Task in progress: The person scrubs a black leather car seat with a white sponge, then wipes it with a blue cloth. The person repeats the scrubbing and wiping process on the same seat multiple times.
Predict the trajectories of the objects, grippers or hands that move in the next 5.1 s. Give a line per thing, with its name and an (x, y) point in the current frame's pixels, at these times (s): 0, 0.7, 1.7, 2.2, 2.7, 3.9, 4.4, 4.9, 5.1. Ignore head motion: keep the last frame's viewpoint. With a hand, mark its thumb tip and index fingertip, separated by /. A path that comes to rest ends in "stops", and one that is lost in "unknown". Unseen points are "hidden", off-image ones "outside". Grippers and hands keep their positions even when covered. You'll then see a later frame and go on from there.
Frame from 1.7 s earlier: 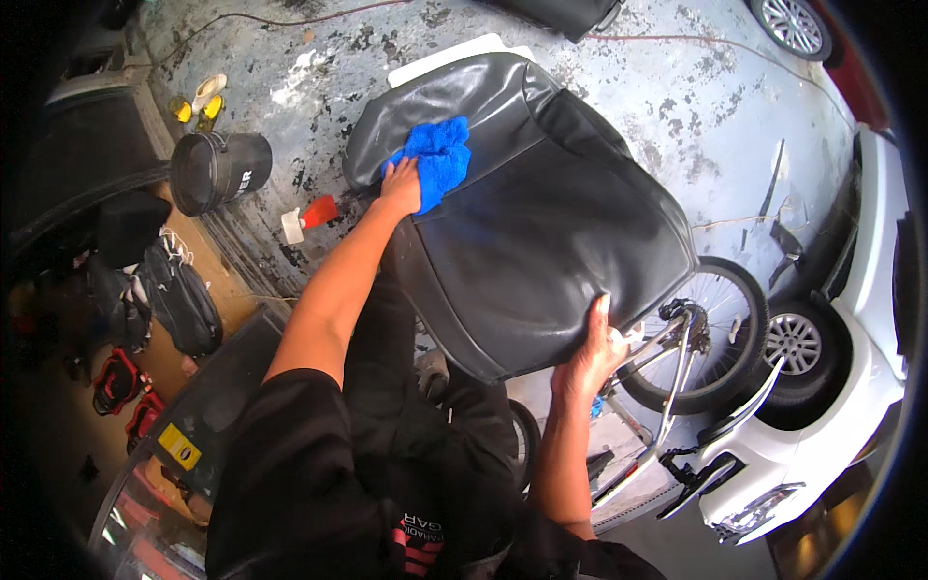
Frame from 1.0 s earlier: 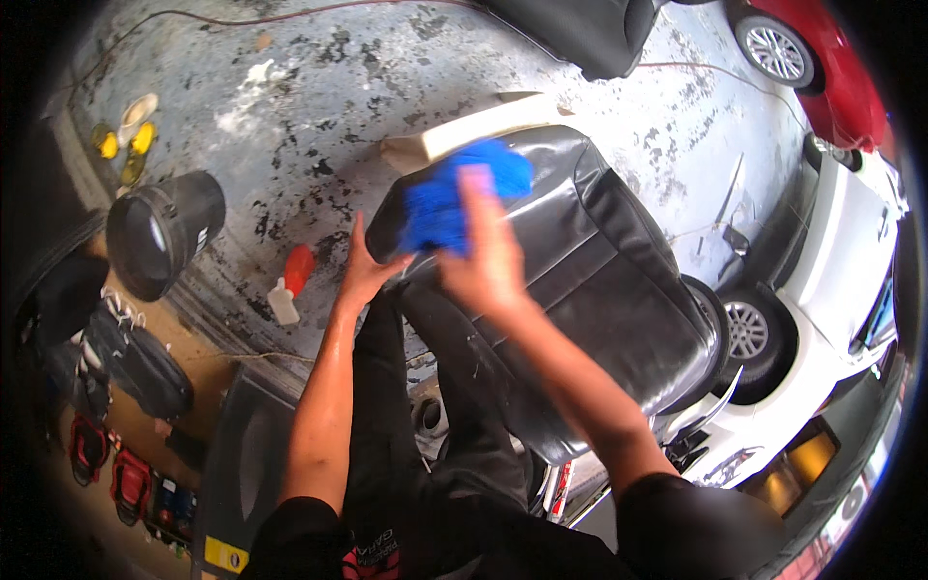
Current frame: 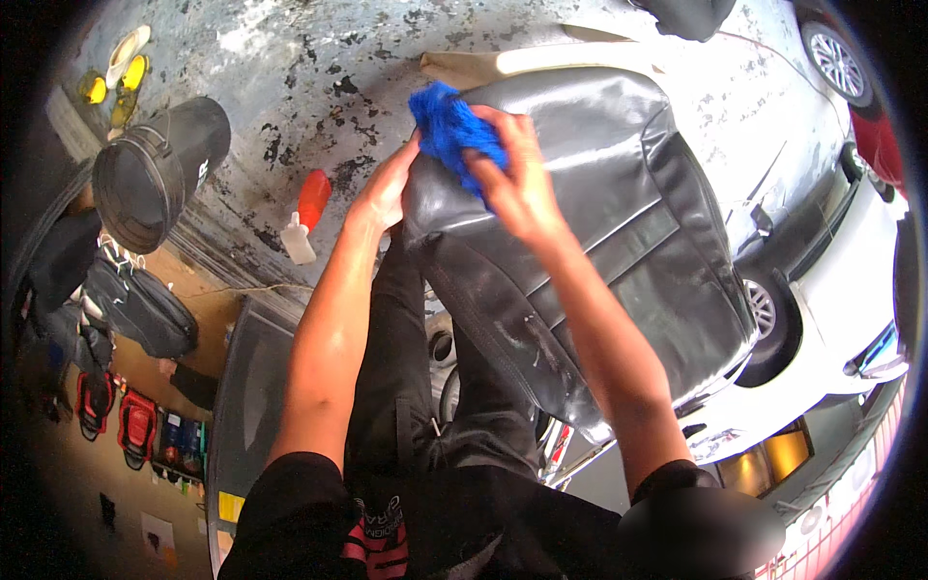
black leather seat cover: (580, 239) (565, 213) hidden outside outside outside outside outside outside
blue microfiber cloth: (455, 133) (481, 288) hidden hidden outside outside outside outside outside
left hand: (418, 130)/(445, 140) (419, 21)/(398, 34) unknown
right hand: (467, 183)/(465, 138) (504, 338)/(503, 327) outside unknown

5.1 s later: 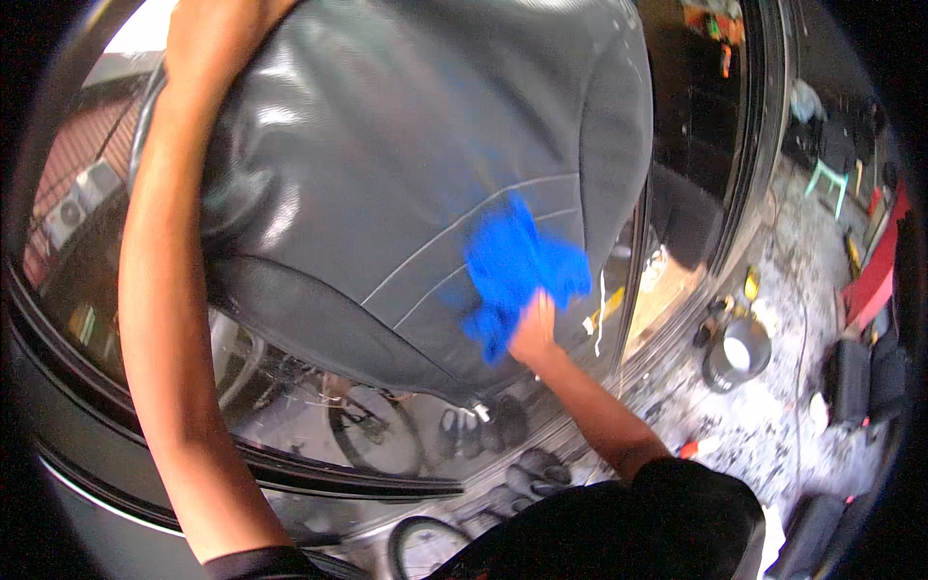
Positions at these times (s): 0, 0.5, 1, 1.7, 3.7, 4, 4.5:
black leather seat cover: (428, 188) (385, 185) (395, 175) (421, 187) hidden hidden (458, 207)
blue microfiber cloth: (519, 271) (438, 120) (473, 10) (455, 12) (482, 155) (582, 307) (451, 351)
right hand: (482, 311)/(483, 278) (455, 183)/(456, 158) (482, 98)/(474, 39) outside (467, 81)/(480, 52) (544, 305)/(551, 284) (443, 362)/(430, 341)

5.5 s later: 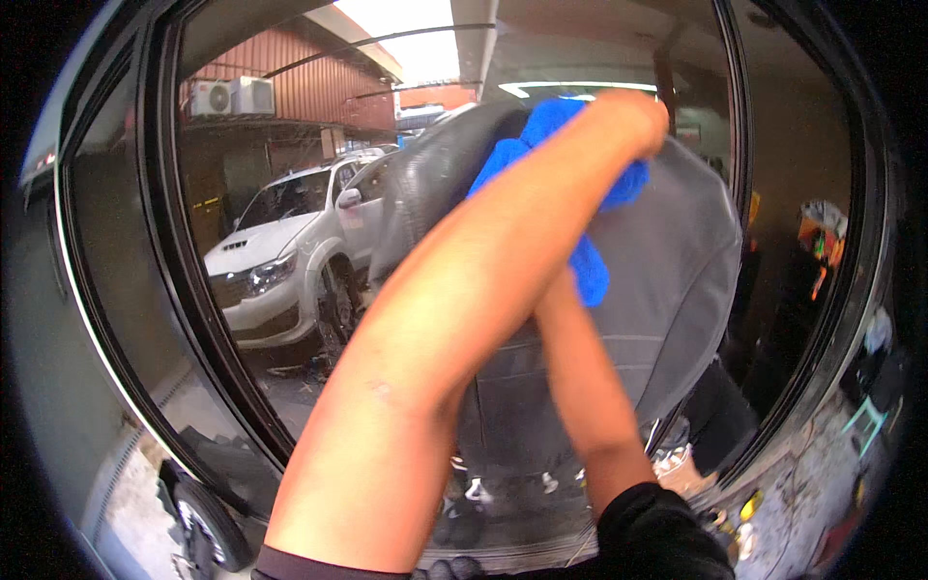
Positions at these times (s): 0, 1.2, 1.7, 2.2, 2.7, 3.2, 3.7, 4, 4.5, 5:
black leather seat cover: (594, 312) (606, 262) (586, 294) (565, 303) (546, 307) (552, 313) (598, 320) (589, 288) (626, 321) (639, 307)
blue microfiber cloth: (566, 181) (544, 358) (670, 236) (657, 189) (669, 223) (629, 247) (502, 358) (522, 335) (514, 303) (502, 338)
left hand: (643, 161)/(639, 131) (643, 141)/(642, 114) (558, 281)/(560, 207) (539, 281)/(546, 202) (528, 283)/(543, 207) (529, 127)/(519, 112) (594, 131)/(583, 121) (602, 119)/(591, 112) (595, 120)/(583, 111) (602, 107)/(587, 92)
right hand: (469, 211)/(491, 159) (511, 356)/(532, 324) (550, 239)/(553, 204) (560, 178)/(564, 154) (625, 188)/(641, 158) (607, 248)/(612, 226) (486, 363)/(484, 337) (485, 349)/(484, 315) (485, 283)/(491, 227) (497, 311)/(501, 261)

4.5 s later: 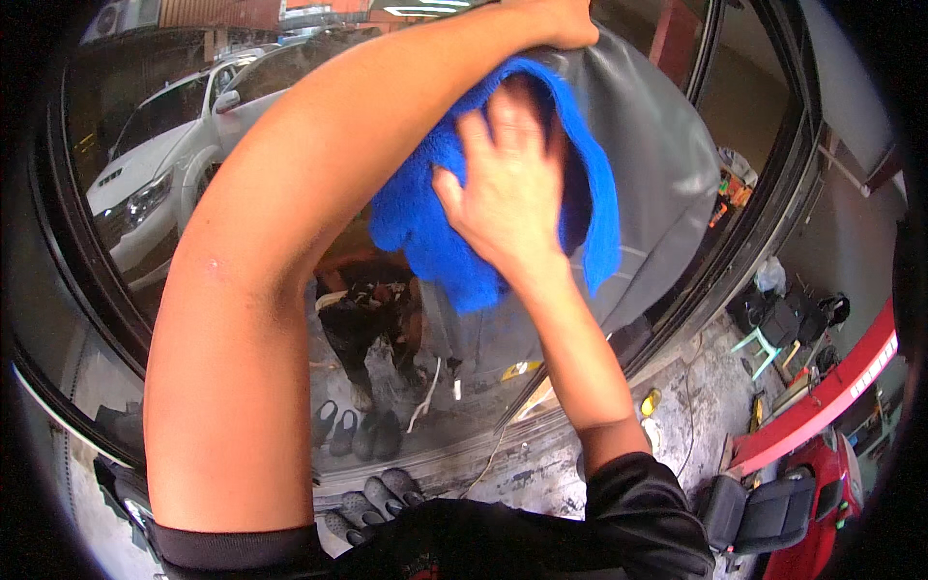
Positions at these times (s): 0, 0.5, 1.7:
black leather seat cover: (580, 217) (586, 207) (545, 230)
blue microfiber cloth: (486, 188) (458, 229) (437, 341)
right hand: (450, 166)/(468, 106) (450, 200)/(462, 146) (419, 342)/(418, 320)

